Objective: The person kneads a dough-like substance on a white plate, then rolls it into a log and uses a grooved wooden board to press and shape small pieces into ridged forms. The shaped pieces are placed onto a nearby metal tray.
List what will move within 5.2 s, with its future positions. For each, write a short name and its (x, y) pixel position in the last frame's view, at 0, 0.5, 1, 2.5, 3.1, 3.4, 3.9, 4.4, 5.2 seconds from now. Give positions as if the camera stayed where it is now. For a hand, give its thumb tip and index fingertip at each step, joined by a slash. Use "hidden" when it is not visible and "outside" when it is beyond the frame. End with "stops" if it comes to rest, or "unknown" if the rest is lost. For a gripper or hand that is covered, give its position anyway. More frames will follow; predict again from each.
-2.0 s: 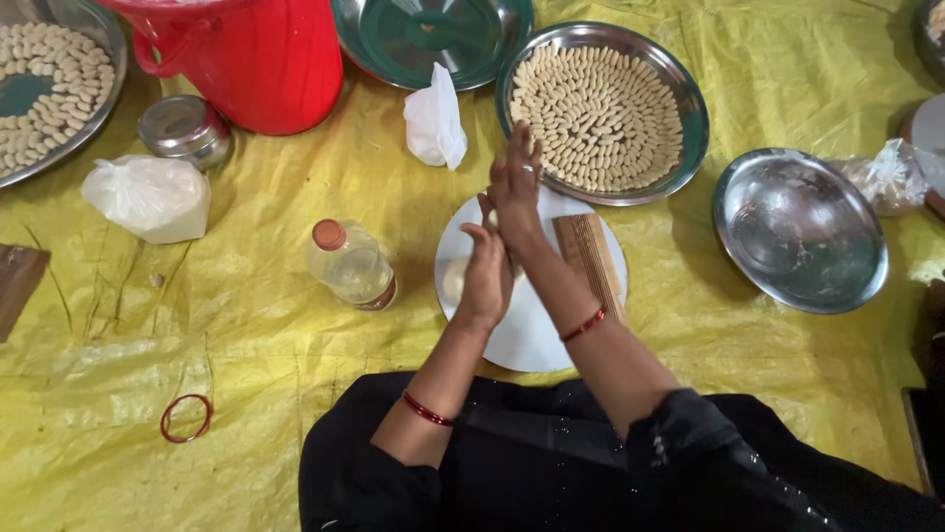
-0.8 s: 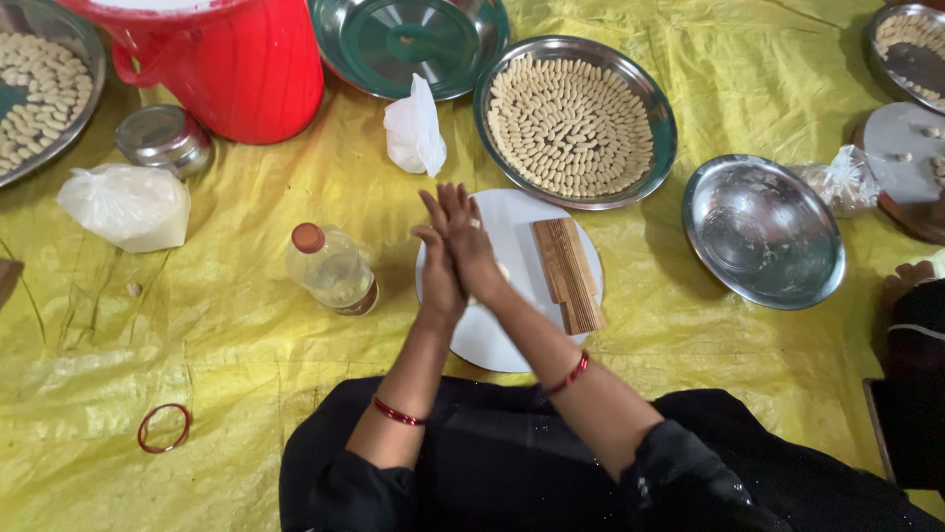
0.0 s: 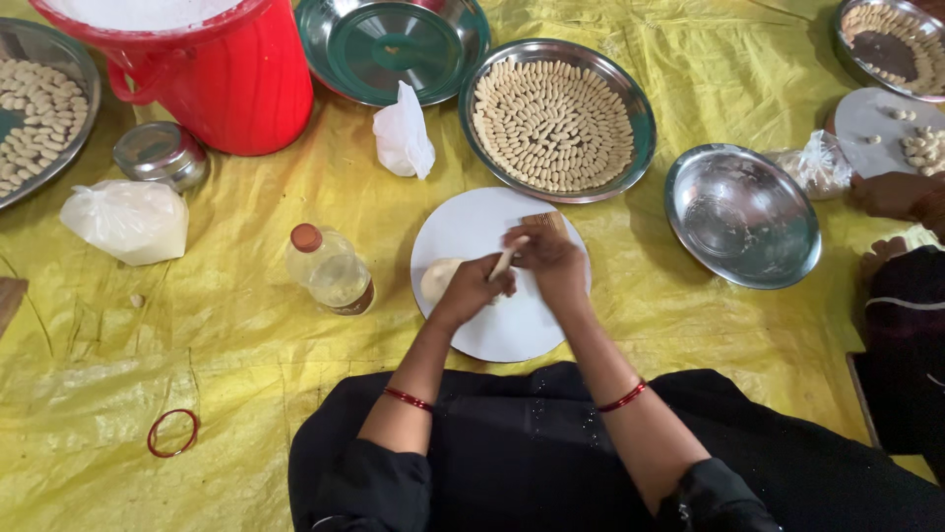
rolled dough log: (503, 262) (485, 277) (502, 273) (487, 298) stops
small dough piece: hidden hidden hidden hidden (558, 254) (571, 251) hidden hidden (574, 236)
left hand: (502, 261)/(515, 258) (495, 265)/(491, 274) (521, 250)/(516, 247) (524, 268)/(516, 283) (514, 246)/(512, 267) (512, 245)/(510, 267) (512, 248)/(510, 269) (510, 250)/(507, 270) (512, 258)/(497, 228)
right hand: (516, 252)/(518, 236) (522, 284)/(532, 245) (527, 259)/(523, 245) (527, 272)/(527, 268) (562, 256)/(562, 254) (570, 255)/(580, 256) (590, 251)/(578, 249) (534, 267)/(535, 243) (512, 278)/(509, 248)

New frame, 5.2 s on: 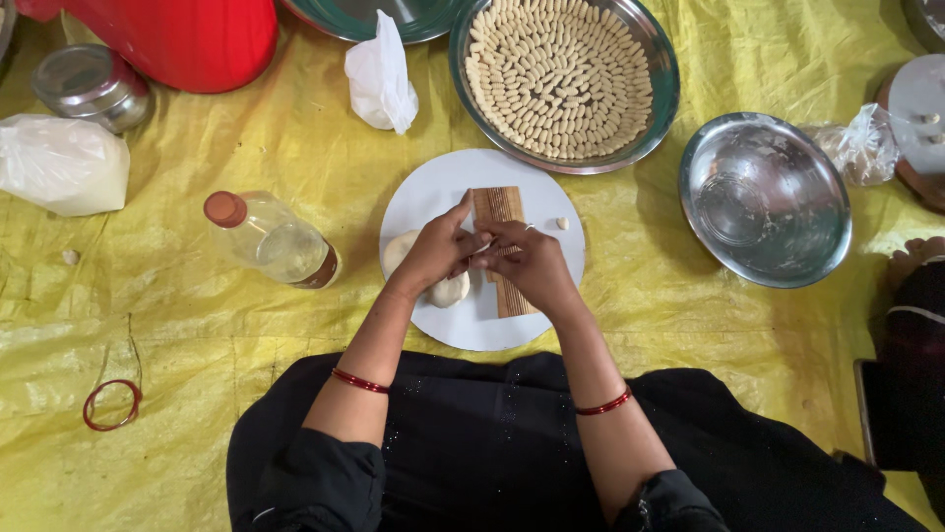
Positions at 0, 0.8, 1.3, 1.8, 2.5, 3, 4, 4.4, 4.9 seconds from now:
small dough piece: hidden hidden (536, 259) (557, 231) stops
left hand: (488, 236)/(476, 199) (497, 251)/(493, 267) (488, 244)/(483, 264) (492, 240)/(493, 251) (492, 244)/(485, 216) (494, 249)/(492, 266) (497, 248)/(482, 272) stops
right hand: (483, 261)/(483, 226) (497, 258)/(492, 244) (542, 256)/(536, 250) (568, 234)/(571, 232) (481, 258)/(484, 241) (492, 260)/(482, 237) (570, 230)/(579, 228) (583, 229)/(579, 207) (567, 390)/(546, 396)

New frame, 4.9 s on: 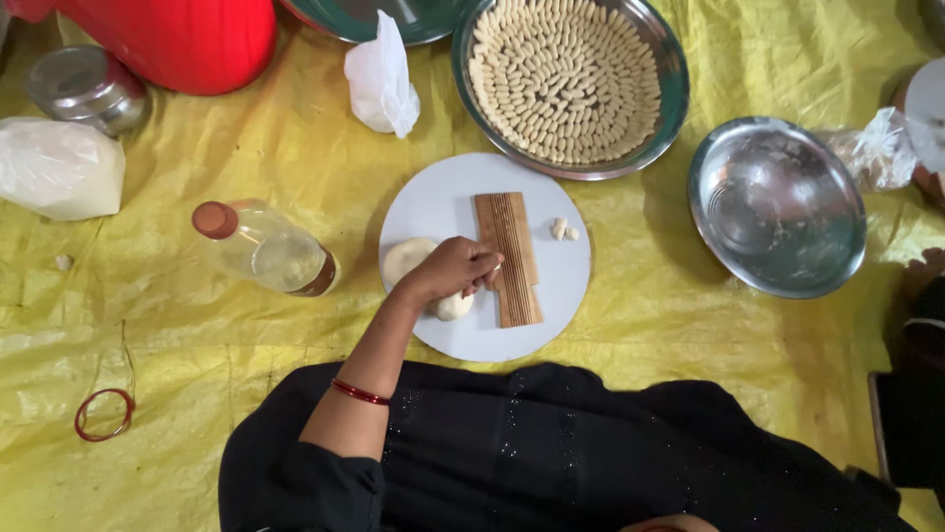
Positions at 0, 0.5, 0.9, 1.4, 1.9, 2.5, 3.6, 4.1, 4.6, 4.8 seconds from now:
left hand: (503, 260)/(488, 285) (508, 262)/(489, 286) (508, 256)/(506, 278) (500, 258)/(479, 204) (507, 270)/(502, 288) (504, 282)/(489, 299) (496, 261)/(496, 218) (500, 262)/(505, 275) (502, 268)/(490, 288) (499, 270)/(489, 287)
right hand: (571, 437)/(548, 441) (480, 403)/(467, 385) (514, 352)/(520, 318) (489, 289)/(487, 251) (516, 264)/(509, 253) (506, 283)/(505, 283) (494, 281)/(488, 253) (505, 259)/(506, 248) (502, 274)/(495, 260) (507, 272)/(505, 270)

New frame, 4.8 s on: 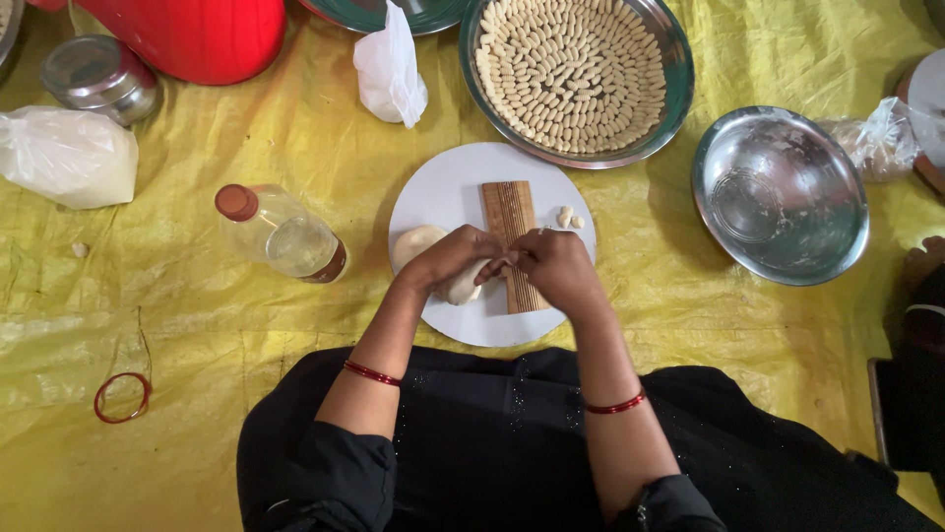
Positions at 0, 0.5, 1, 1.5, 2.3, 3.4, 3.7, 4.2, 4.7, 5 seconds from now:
left hand: (508, 252)/(497, 270) (499, 230)/(504, 249) (501, 237)/(491, 198) (509, 245)/(512, 266) (506, 250)/(499, 270) (509, 236)/(505, 261) (508, 246)/(508, 212) (513, 247)/(508, 267) (510, 249)/(504, 268) (486, 227)/(477, 244)
right hand: (516, 254)/(514, 252) (606, 227)/(596, 224) (551, 242)/(546, 217) (508, 255)/(509, 241) (513, 256)/(509, 244) (585, 220)/(577, 207) (500, 267)/(491, 237) (517, 243)/(515, 230) (509, 254)/(505, 243) (517, 262)/(513, 270)

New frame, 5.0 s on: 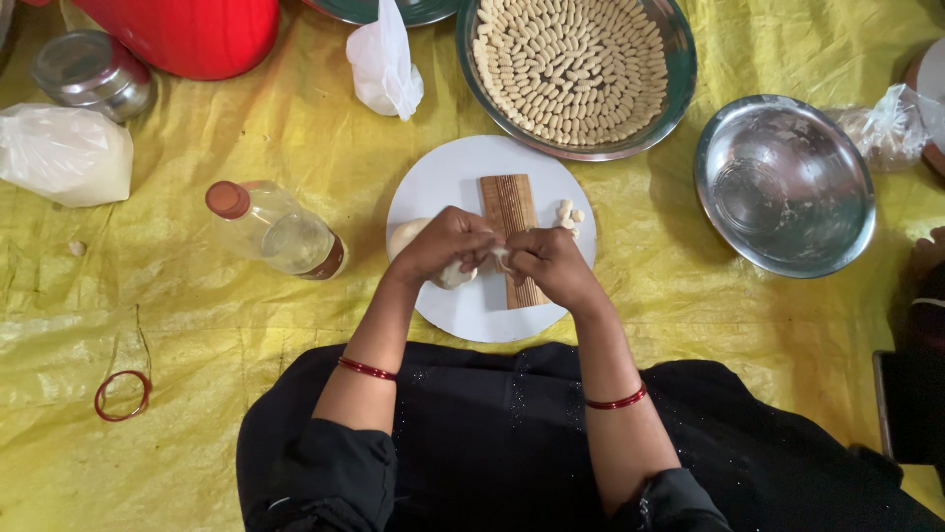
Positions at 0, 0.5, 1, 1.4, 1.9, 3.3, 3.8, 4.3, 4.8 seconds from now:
rolled dough log: (455, 267) (428, 209) (451, 218) (469, 219) stops
small dough piece: (503, 260) (581, 196) (534, 214) hidden hidden (564, 213) (518, 233) (514, 213) (511, 194)
left hand: (485, 220)/(476, 237) (417, 166)/(409, 165) (449, 183)/(425, 148) (461, 192)/(497, 162) (443, 201)/(491, 167) (534, 263)/(519, 226) (522, 277)/(513, 245) (510, 290)/(512, 241) (511, 290)/(510, 259)
right hand: (517, 256)/(513, 264) (607, 181)/(570, 206) (526, 222)/(535, 206) (448, 273)/(462, 192) (444, 264)/(470, 177) (565, 218)/(569, 197) (521, 232)/(526, 221) (510, 224)/(523, 198) (515, 184)/(535, 156)

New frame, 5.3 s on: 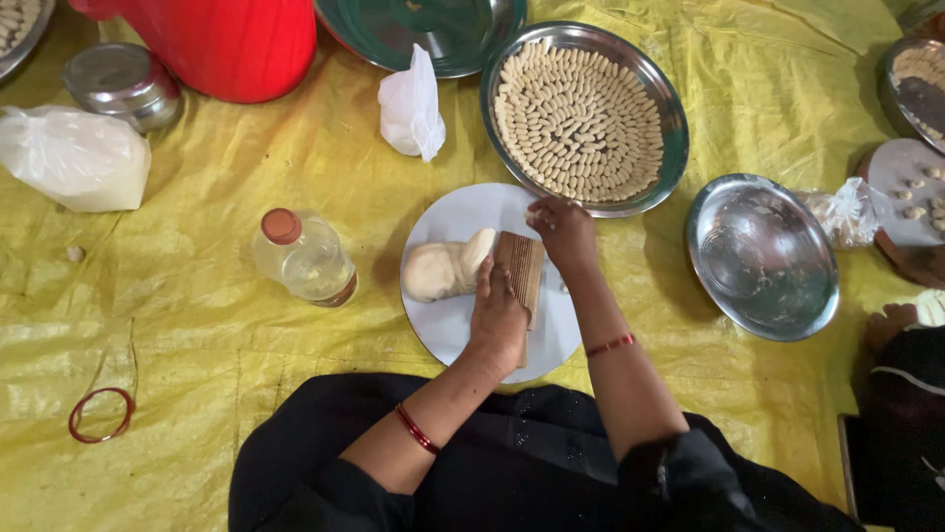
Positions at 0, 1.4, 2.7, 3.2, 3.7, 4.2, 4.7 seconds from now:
grooved wooden board: (514, 288) (533, 296) stops
left hand: (513, 321)/(509, 312) (450, 330)/(458, 319) (428, 354)/(437, 342) (430, 343)/(436, 332) (520, 272)/(527, 258) (502, 255)/(527, 252) (494, 254)/(533, 256)
right hand: (528, 222)/(530, 211) (580, 370)/(592, 366) (522, 439)/(531, 439) (539, 423)/(558, 420) (613, 271)/(602, 251) (606, 268)/(603, 259) (599, 275)/(596, 263)

